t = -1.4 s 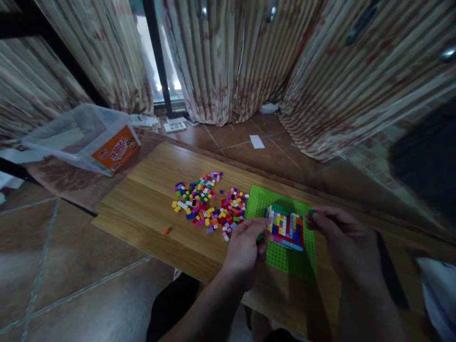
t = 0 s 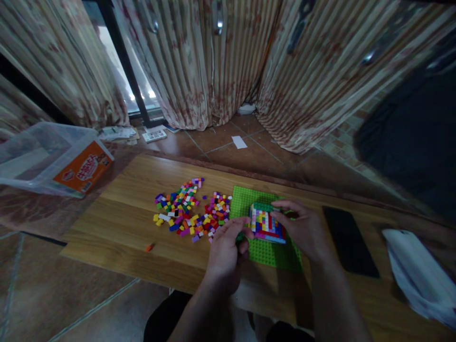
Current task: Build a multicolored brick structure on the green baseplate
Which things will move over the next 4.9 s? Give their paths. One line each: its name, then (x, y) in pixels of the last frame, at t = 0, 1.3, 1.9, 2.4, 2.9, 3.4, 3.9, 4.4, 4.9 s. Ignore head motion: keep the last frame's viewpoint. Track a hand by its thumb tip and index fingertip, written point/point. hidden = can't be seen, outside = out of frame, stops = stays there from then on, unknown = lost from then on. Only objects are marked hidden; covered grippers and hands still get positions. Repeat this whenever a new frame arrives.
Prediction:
handful of dark green bricks: (240, 237) (232, 237) (231, 232) (229, 235) (230, 236) (229, 236) (229, 235) (234, 235) (235, 237)
small dark green brick: hidden hidden hidden (280, 205) (273, 215) hidden hidden hidden hidden
left hand: (245, 218)/(249, 221) (230, 216)/(237, 213) (223, 213)/(233, 209) (224, 214)/(235, 214) (226, 214)/(236, 216) (227, 215)/(235, 216) (225, 214)/(235, 216) (221, 210)/(240, 211) (218, 209)/(242, 210)
right hand: (273, 211)/(271, 207) (280, 204)/(278, 203) (244, 228)/(238, 222) (281, 209)/(276, 204) (273, 215)/(273, 215) (271, 213)/(273, 214) (270, 214)/(274, 212) (266, 219)/(264, 216) (248, 226)/(238, 223)

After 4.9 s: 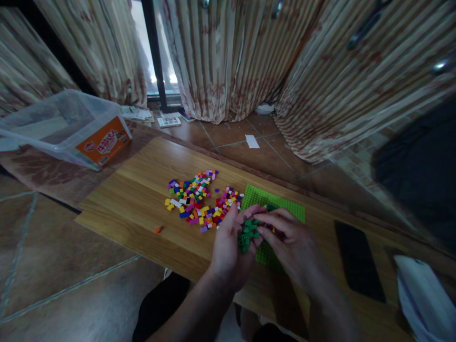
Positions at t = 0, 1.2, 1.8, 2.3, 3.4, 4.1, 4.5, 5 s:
handful of dark green bricks: (248, 234) hidden hidden (240, 233) (239, 231) (245, 233) (249, 235) (243, 234)
small dark green brick: hidden (265, 223) (264, 224) (293, 216) hidden hidden hidden hidden
left hand: (234, 204)/(259, 208) (265, 219)/(260, 229) (265, 221)/(262, 232) (241, 215)/(245, 214) (240, 215)/(243, 211) (243, 211)/(255, 217) (247, 210)/(255, 231) (246, 213)/(252, 217)
right hand: (260, 226)/(251, 220) (269, 227)/(266, 224) (267, 228)/(263, 223) (294, 219)/(293, 216) (281, 217)/(282, 218) (273, 218)/(268, 216) (254, 225)/(243, 221) (287, 213)/(289, 211)

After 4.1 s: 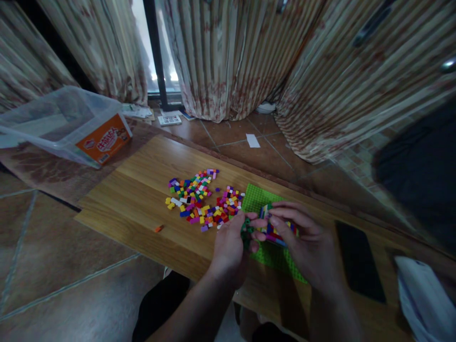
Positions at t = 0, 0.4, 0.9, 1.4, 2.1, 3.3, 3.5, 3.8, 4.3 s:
small dark green brick: hidden hidden (292, 210) (283, 213) hidden hidden hidden hidden hidden
left hand: (245, 211)/(256, 217) (249, 210)/(257, 231) (248, 212)/(253, 216) (245, 211)/(253, 217) (245, 212)/(252, 217) (252, 217)/(255, 216) (254, 214)/(259, 215) (261, 215)/(267, 209) (255, 213)/(261, 218)
right hand: (274, 218)/(269, 216) (256, 224)/(244, 220) (288, 213)/(291, 210) (288, 217)/(282, 212) (282, 216)/(280, 207) (289, 210)/(285, 206) (282, 213)/(274, 211) (263, 222)/(253, 219) (264, 222)/(259, 216)

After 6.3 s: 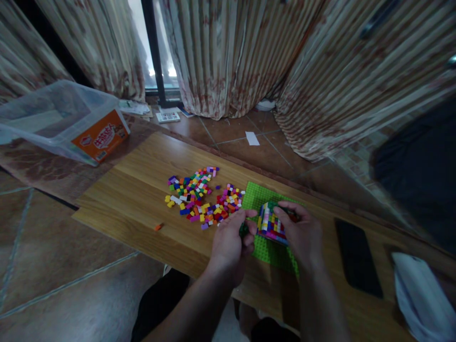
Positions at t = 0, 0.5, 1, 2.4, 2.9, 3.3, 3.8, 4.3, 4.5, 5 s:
left hand: (245, 210)/(255, 213) (247, 208)/(255, 213) (234, 205)/(253, 209) (243, 214)/(250, 211) (242, 213)/(250, 211) (241, 213)/(250, 211) (242, 207)/(247, 207) (241, 211)/(250, 211) (238, 207)/(251, 210) (228, 199)/(251, 203)
right hand: (276, 208)/(277, 204) (277, 207)/(278, 204) (275, 216)/(269, 212) (279, 210)/(276, 207) (274, 211)/(267, 208) (270, 210)/(267, 210) (270, 207)/(272, 200) (278, 208)/(282, 199) (294, 208)/(293, 201) (252, 232)/(245, 225)

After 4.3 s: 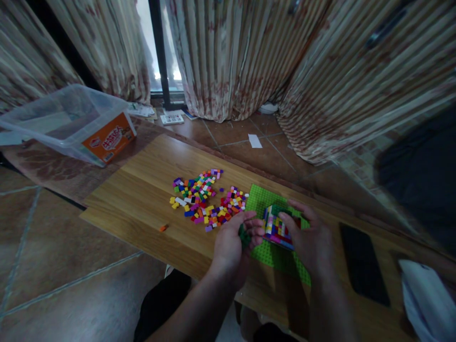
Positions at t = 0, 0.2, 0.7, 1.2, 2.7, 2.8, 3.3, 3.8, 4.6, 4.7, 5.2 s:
small dark green brick: hidden hidden hidden hidden hidden hidden hidden hidden hidden (253, 229) (285, 219)
left hand: (245, 214)/(254, 214) (242, 210)/(255, 213) (233, 202)/(256, 206) (233, 204)/(250, 207) (236, 206)/(249, 210) (237, 206)/(249, 209) (237, 207)/(249, 209) (239, 207)/(259, 211) (239, 205)/(261, 211) (239, 205)/(261, 211) (234, 208)/(249, 210)
right hand: (283, 212)/(287, 202) (299, 211)/(298, 205) (257, 236)/(250, 228) (285, 222)/(282, 214) (276, 217)/(273, 216) (275, 217)/(272, 216) (276, 217)/(271, 218) (288, 214)/(285, 211) (256, 228)/(245, 225) (258, 228)/(249, 228) (287, 220)/(284, 218)

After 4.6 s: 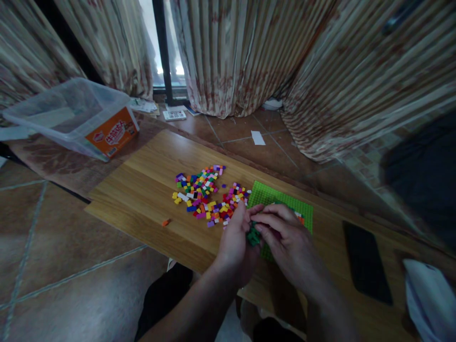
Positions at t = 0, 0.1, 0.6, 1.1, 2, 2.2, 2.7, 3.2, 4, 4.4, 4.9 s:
handful of dark green bricks: (253, 235) (253, 235) (242, 230) stops
small dark green brick: hidden (255, 224) (288, 215) (279, 213) hidden hidden hidden hidden hidden hidden hidden
small dark green brick: hidden hidden hidden hidden hidden hidden hidden (251, 223) (287, 217) (282, 215) hidden
left hand: (242, 200)/(264, 206) (241, 201)/(264, 207) (236, 204)/(251, 206) (237, 204)/(251, 206) (237, 205)/(251, 206) (238, 205)/(252, 206) (234, 198)/(256, 202) (232, 196)/(259, 200) (234, 197)/(256, 202) stops
right hand: (259, 224)/(248, 221) (260, 224)/(251, 223) (289, 217)/(286, 215) (282, 214)/(280, 213) (282, 208)/(282, 204) (280, 208)/(281, 204) (287, 213)/(283, 210) (258, 226)/(248, 220) (291, 220)/(289, 217) (286, 217)/(284, 216) (283, 216)/(282, 218)

